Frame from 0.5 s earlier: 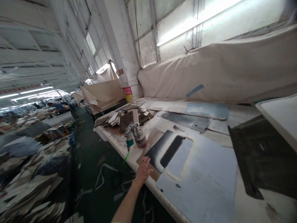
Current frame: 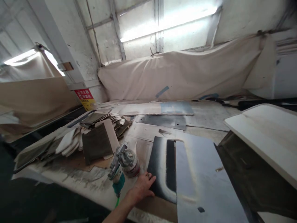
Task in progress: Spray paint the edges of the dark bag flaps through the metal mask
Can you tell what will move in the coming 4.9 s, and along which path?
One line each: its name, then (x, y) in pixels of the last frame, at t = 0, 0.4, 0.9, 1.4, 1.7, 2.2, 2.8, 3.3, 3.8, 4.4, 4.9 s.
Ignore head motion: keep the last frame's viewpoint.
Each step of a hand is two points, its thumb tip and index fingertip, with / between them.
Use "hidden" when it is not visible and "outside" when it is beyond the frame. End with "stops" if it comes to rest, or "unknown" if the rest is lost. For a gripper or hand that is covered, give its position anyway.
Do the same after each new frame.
dark bag with white-lined flap: hidden hidden (164, 163) (171, 164) (173, 160) (172, 162) (172, 162) (169, 162) (177, 164) stops
black paint-stained mask sheet: (162, 167) (158, 144) (158, 119) (160, 121) (160, 123) (161, 124) (160, 127) (157, 132) (162, 165) stops
left hand: (153, 196)/(156, 179) (141, 148)/(144, 150) (148, 110)/(147, 113) (151, 111)/(149, 114) (150, 115)/(148, 117) (151, 117)/(150, 119) (148, 122)/(147, 125) (144, 132)/(145, 133) (156, 190)/(162, 191) (152, 185)/(157, 185) (156, 189)/(159, 192)

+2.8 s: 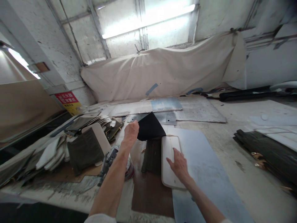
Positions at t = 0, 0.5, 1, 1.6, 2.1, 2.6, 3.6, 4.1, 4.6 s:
black paint-stained mask sheet: (150, 127) (147, 132) (155, 165) (151, 163) (153, 164) (154, 164) (155, 165) (154, 163) (157, 165)
left hand: (137, 124)/(137, 126) (133, 135)/(136, 135) (151, 191)/(157, 191) (147, 187)/(152, 187) (152, 190)/(154, 192) (148, 166)/(146, 159) (146, 151)/(146, 148) stops
right hand: (172, 159)/(174, 150) (174, 159)/(173, 157) (173, 159)/(170, 158) (170, 160)/(166, 159) (161, 161)/(163, 159) (208, 168)/(211, 163) (213, 157)/(218, 152) (164, 153)/(164, 146) (170, 151)/(169, 153)

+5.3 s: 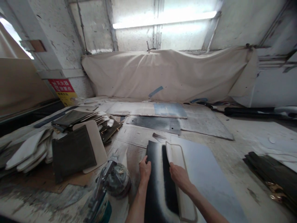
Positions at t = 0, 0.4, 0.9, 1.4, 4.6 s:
spray gun with teal handle: (109, 186) (109, 186) (109, 186) (109, 186) (217, 220)
black paint-stained mask sheet: (160, 181) (158, 181) (158, 181) (157, 180) (149, 180)
left hand: (148, 161)/(147, 156) (149, 163)/(147, 156) (153, 173)/(151, 164) (160, 205)/(157, 190) (185, 216)/(181, 189)

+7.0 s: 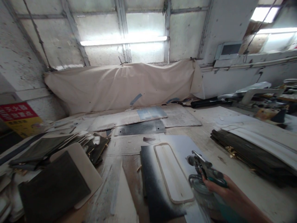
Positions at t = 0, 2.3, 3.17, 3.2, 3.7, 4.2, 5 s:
spray gun with teal handle: (205, 180) (217, 218) outside outside outside outside outside
right hand: (204, 180)/(204, 182) (216, 221)/(211, 216) outside outside outside outside outside

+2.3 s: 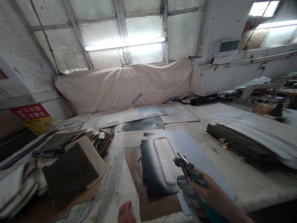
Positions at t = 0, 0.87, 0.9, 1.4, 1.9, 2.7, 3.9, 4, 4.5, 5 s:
spray gun with teal handle: (191, 180) (197, 192) (198, 193) (205, 202) (194, 215) (212, 215) outside outside outside outside
right hand: (190, 181)/(188, 179) (196, 193)/(196, 194) (197, 193)/(196, 194) (202, 202)/(203, 204) (192, 216)/(192, 217) (209, 217)/(209, 217) outside outside outside outside

